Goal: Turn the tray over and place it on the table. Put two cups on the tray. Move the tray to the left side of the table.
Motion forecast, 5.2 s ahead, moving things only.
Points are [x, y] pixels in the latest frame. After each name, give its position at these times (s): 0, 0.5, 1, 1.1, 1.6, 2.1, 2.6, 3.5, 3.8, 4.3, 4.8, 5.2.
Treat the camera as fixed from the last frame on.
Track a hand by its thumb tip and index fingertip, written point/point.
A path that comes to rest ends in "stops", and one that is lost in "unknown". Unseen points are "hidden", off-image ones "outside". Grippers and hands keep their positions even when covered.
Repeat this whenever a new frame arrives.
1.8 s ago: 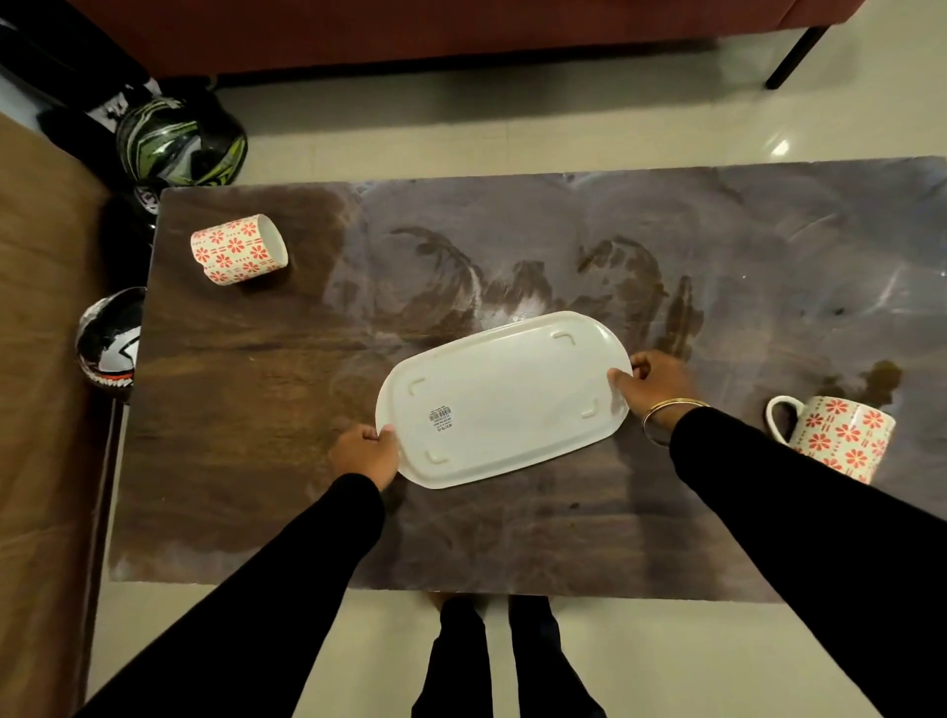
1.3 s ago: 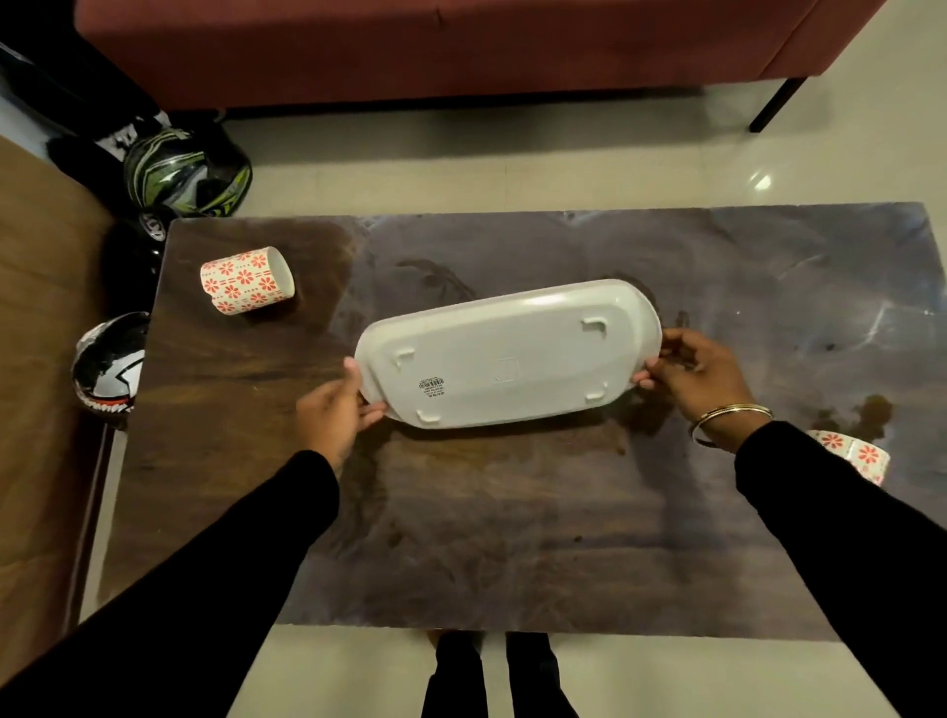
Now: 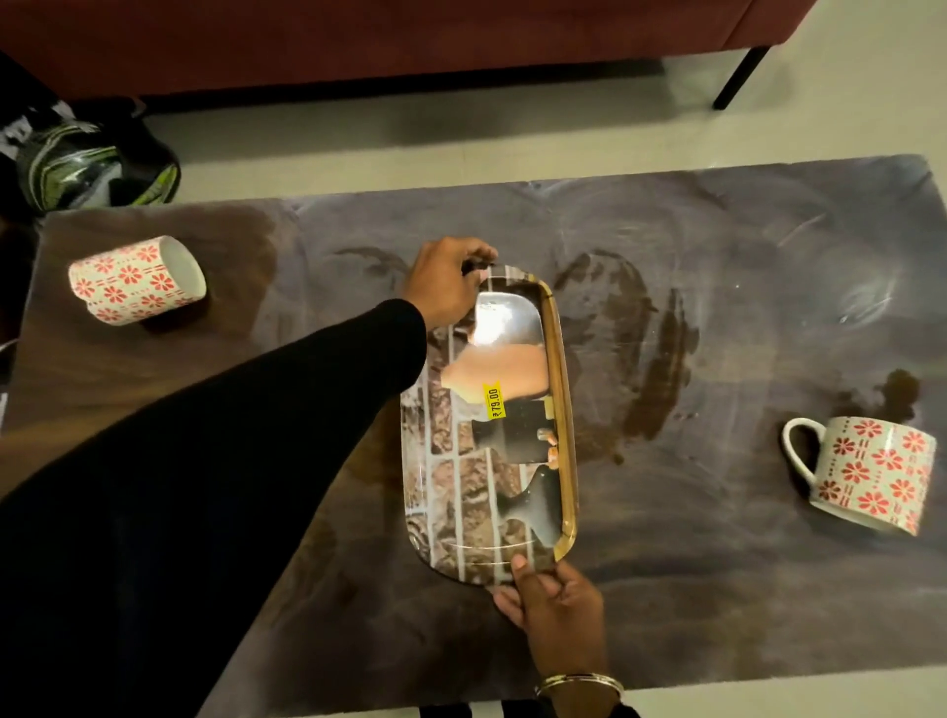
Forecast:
printed serving tray: [488, 425] [486, 424] [486, 424] [486, 424] [486, 424] [486, 424] [486, 424] [486, 424] [486, 424] [486, 424] [488, 426] [373, 415]
white mug with red flowers: [873, 472] [873, 472] [833, 447] [746, 431] [491, 467] [479, 498] stops
white mug with red flowers: [136, 280] [136, 280] [136, 280] [136, 280] [136, 280] [136, 280] [136, 280] [403, 273] [493, 307] [57, 239] stops
left hand: [476, 274]/[489, 260] [365, 357]/[366, 347] [384, 435]/[378, 424] [389, 437]/[383, 426] [384, 436]/[383, 426] [353, 445]/[348, 435] [260, 461]/[261, 451] [365, 443]/[355, 422] [398, 452]/[391, 430] [399, 449]/[397, 435] [406, 445]/[406, 453] [286, 442]/[275, 453]
right hand: [512, 561]/[514, 560] [866, 462]/outside [768, 448]/[810, 447] [689, 450]/[740, 430] [455, 500]/[510, 423] [492, 516]/[540, 413] [209, 338]/[190, 263] [363, 327]/[377, 240] [456, 352]/[483, 275] [466, 376]/[523, 262] [560, 401]/[562, 408] [443, 391]/[443, 396]

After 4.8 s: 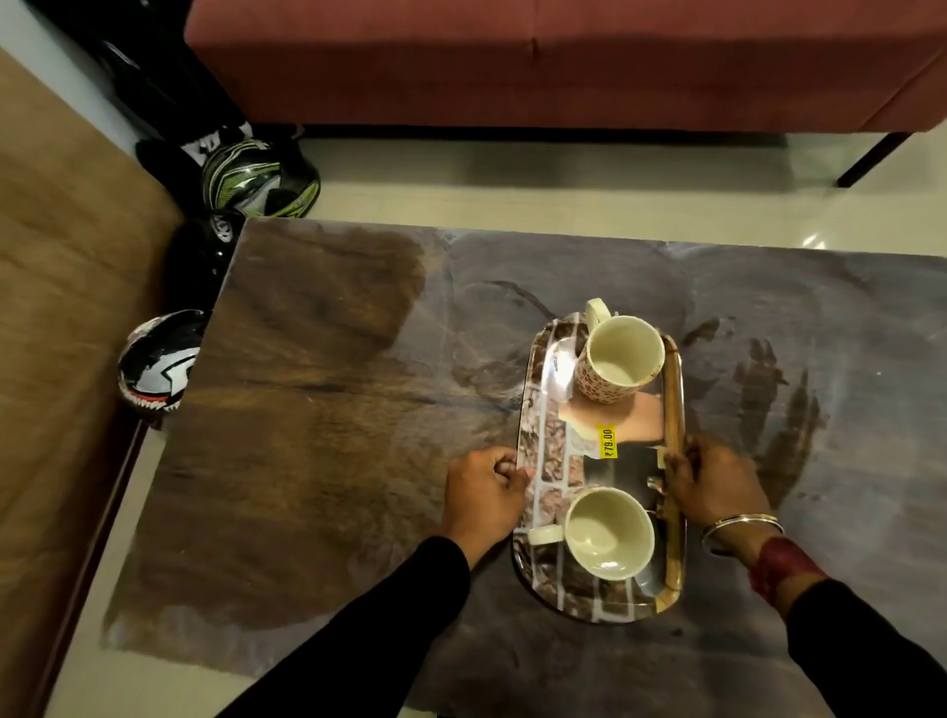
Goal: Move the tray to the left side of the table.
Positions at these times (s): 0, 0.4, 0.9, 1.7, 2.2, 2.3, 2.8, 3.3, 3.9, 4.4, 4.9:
printed serving tray: [601, 465] [496, 435] [317, 356] [294, 334] [287, 332] [287, 332] [287, 332] hidden hidden hidden hidden
left hand: [522, 469]/[520, 475] [419, 444]/[411, 453] [233, 374]/[233, 375] [213, 346]/[209, 339] [149, 437]/[145, 440] [205, 485]/[187, 490] [720, 544]/[629, 439] outside outside outside outside
right hand: [676, 455]/[677, 462] [565, 424]/[565, 429] [376, 347]/[374, 355] [337, 321]/[343, 332] [421, 420]/[436, 411] [472, 454]/[487, 449] [846, 569]/[908, 501] outside outside outside outside

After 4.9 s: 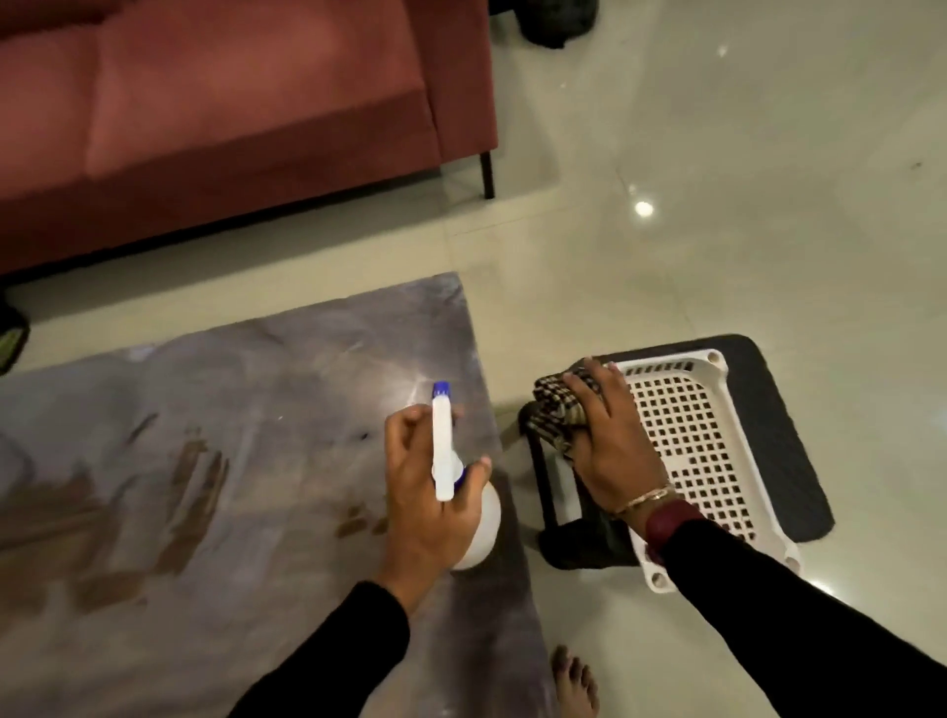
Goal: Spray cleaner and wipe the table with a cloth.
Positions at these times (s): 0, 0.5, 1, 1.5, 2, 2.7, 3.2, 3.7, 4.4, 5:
white spray bottle with blue nozzle: [459, 491] [321, 568] [306, 552] [295, 574] [295, 559] [317, 603] [309, 675] outside outside outside
checkered cloth: [562, 403] [430, 410] [441, 420] [409, 317] [426, 319] [407, 326] [391, 471] [382, 635] [492, 692] [372, 695]
left hand: [481, 456]/[466, 407] [328, 513]/[321, 502] [309, 489]/[309, 477] [305, 531]/[292, 513] [298, 538]/[288, 521] [320, 561]/[319, 539] unknown
right hand: [584, 430]/[574, 381] [438, 425]/[439, 393] [432, 449]/[424, 396] [390, 335]/[391, 292] [417, 337]/[413, 295] [400, 349]/[384, 308] [389, 499]/[352, 461] [385, 686]/[329, 641] outside/[457, 660] outside/[344, 683]

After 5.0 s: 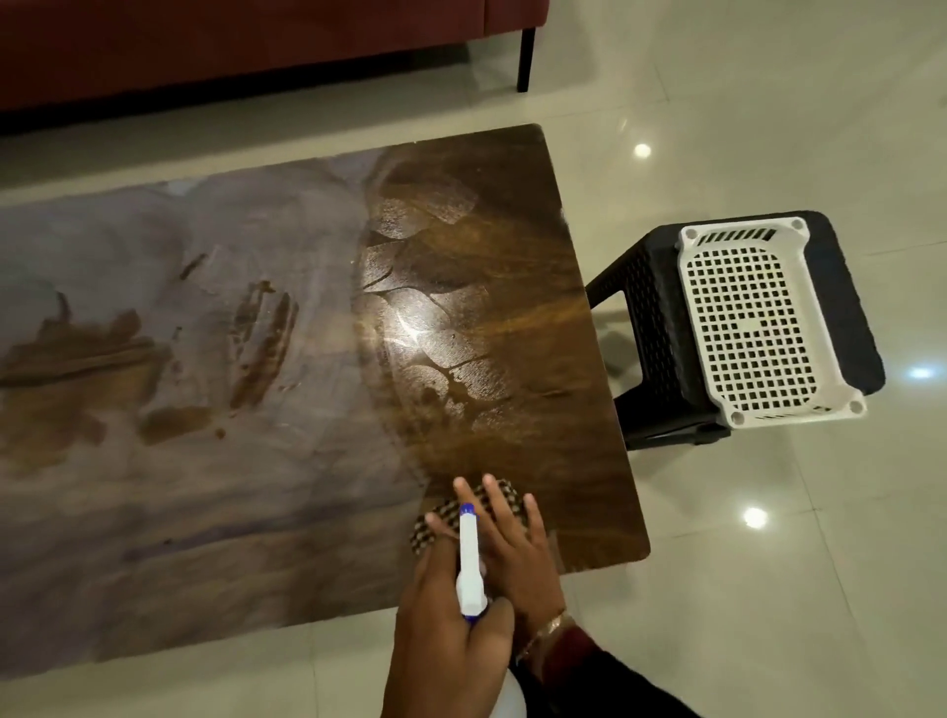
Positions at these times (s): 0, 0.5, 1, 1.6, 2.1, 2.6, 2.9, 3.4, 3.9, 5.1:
white spray bottle with blue nozzle: [476, 610] [350, 670] [242, 660] [181, 558] [176, 443] [216, 392] [197, 348] [163, 321] [117, 354] [27, 544]
checkered cloth: [462, 518] [388, 459] [459, 427] [423, 362] [317, 406] [295, 233] [345, 303] [262, 193] [319, 168] [236, 392]
left hand: [502, 609]/[491, 557] [373, 649]/[362, 632] [279, 617]/[269, 590] [216, 516]/[209, 487] [205, 418]/[204, 387] [234, 371]/[235, 348] [224, 300]/[225, 292] [190, 258]/[191, 250] [140, 291]/[142, 286] [49, 529]/[56, 495]
right hand: [455, 559]/[440, 503] [375, 505]/[368, 434] [431, 462]/[451, 400] [415, 400]/[421, 343] [299, 449]/[281, 408] [291, 268]/[279, 214] [353, 335]/[339, 282] [257, 222]/[243, 172] [310, 193]/[310, 146] [250, 420]/[206, 386]

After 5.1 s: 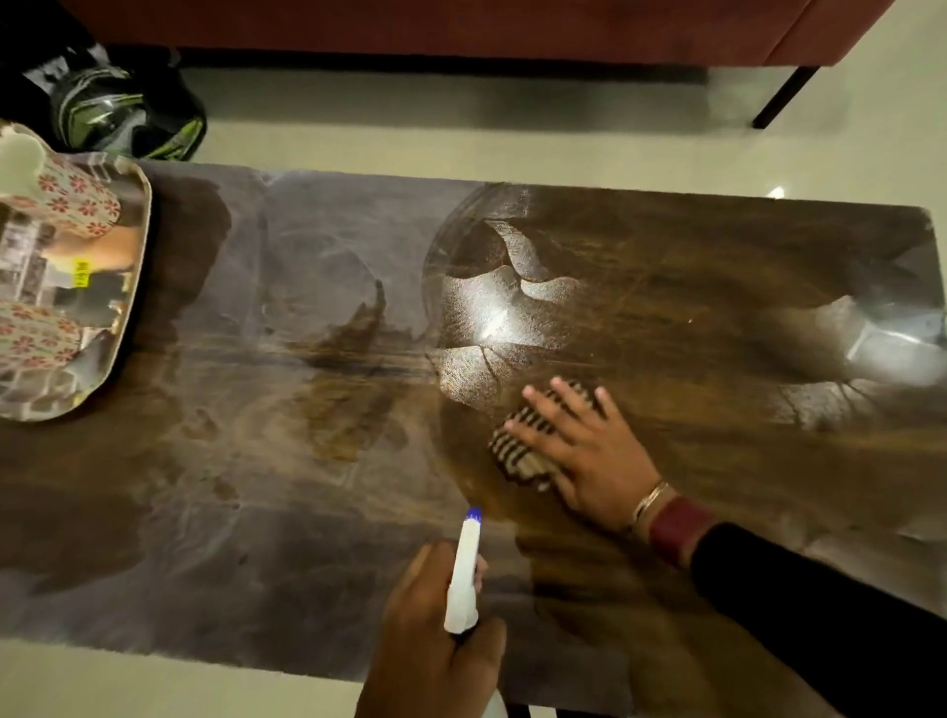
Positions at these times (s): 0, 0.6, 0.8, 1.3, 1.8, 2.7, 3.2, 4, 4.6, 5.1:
white spray bottle with blue nozzle: [465, 614] outside outside outside outside outside [165, 654] [284, 450] [313, 400] [268, 397]
checkered cloth: [542, 435] [536, 584] [672, 519] [449, 651] [573, 616] [368, 582] [341, 547] [383, 336] [409, 203] [458, 218]
left hand: [485, 602]/[478, 558] outside/[467, 692] outside outside outside [233, 670]/[243, 632] [204, 572]/[230, 542] [307, 384]/[304, 372] [336, 335]/[334, 325] [282, 332]/[277, 322]
right hand: [549, 469]/[512, 421] [538, 627]/[511, 564] [650, 566]/[655, 491] [444, 707]/[425, 636] [541, 667]/[555, 584] [366, 652]/[330, 598] [286, 617]/[277, 560] [322, 372]/[300, 348] [393, 235]/[385, 184] [459, 244]/[454, 201]

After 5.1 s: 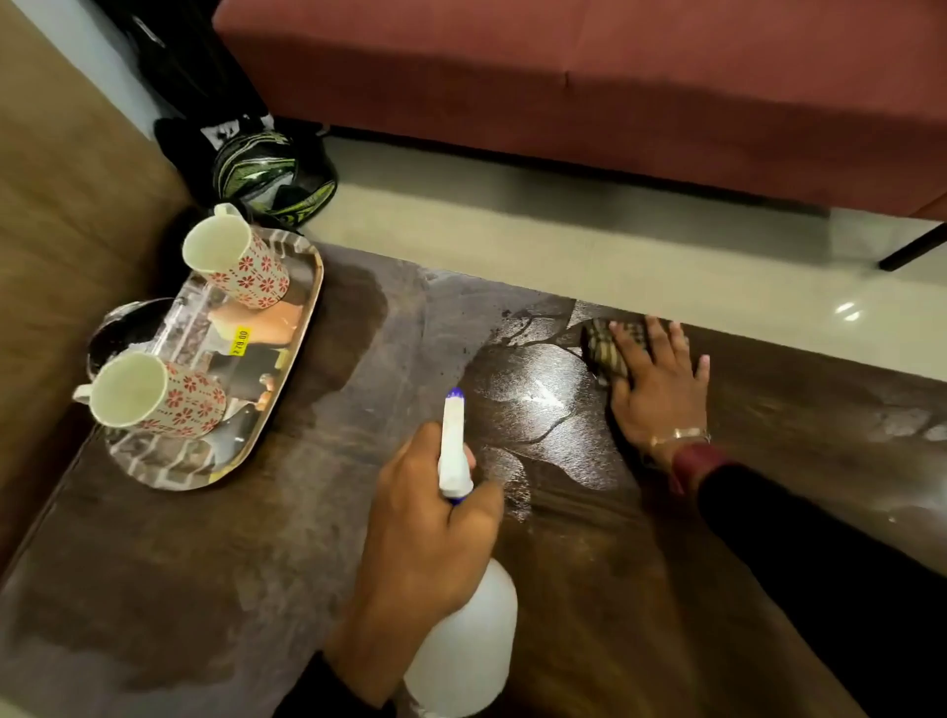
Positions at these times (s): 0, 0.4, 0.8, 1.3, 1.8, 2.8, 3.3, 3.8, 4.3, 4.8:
white spray bottle with blue nozzle: [462, 565] [363, 609] [342, 597] [278, 502] [293, 496] outside outside outside outside outside
checkered cloth: [621, 349] [388, 409] [488, 308] [399, 391] [360, 315] [381, 613] [247, 599] [353, 621] [432, 716] outside
left hand: [485, 490]/[473, 470] [387, 536]/[385, 530] [376, 514]/[378, 492] [292, 421]/[295, 415] [306, 411]/[303, 410] outside outside outside outside outside
right hand: [619, 376]/[618, 330] [393, 447]/[375, 410] [486, 335]/[476, 287] [406, 417]/[372, 388] [365, 337]/[341, 304] [394, 658]/[353, 599] [247, 654]/[222, 594] [335, 675]/[327, 594] outside/[422, 675] outside

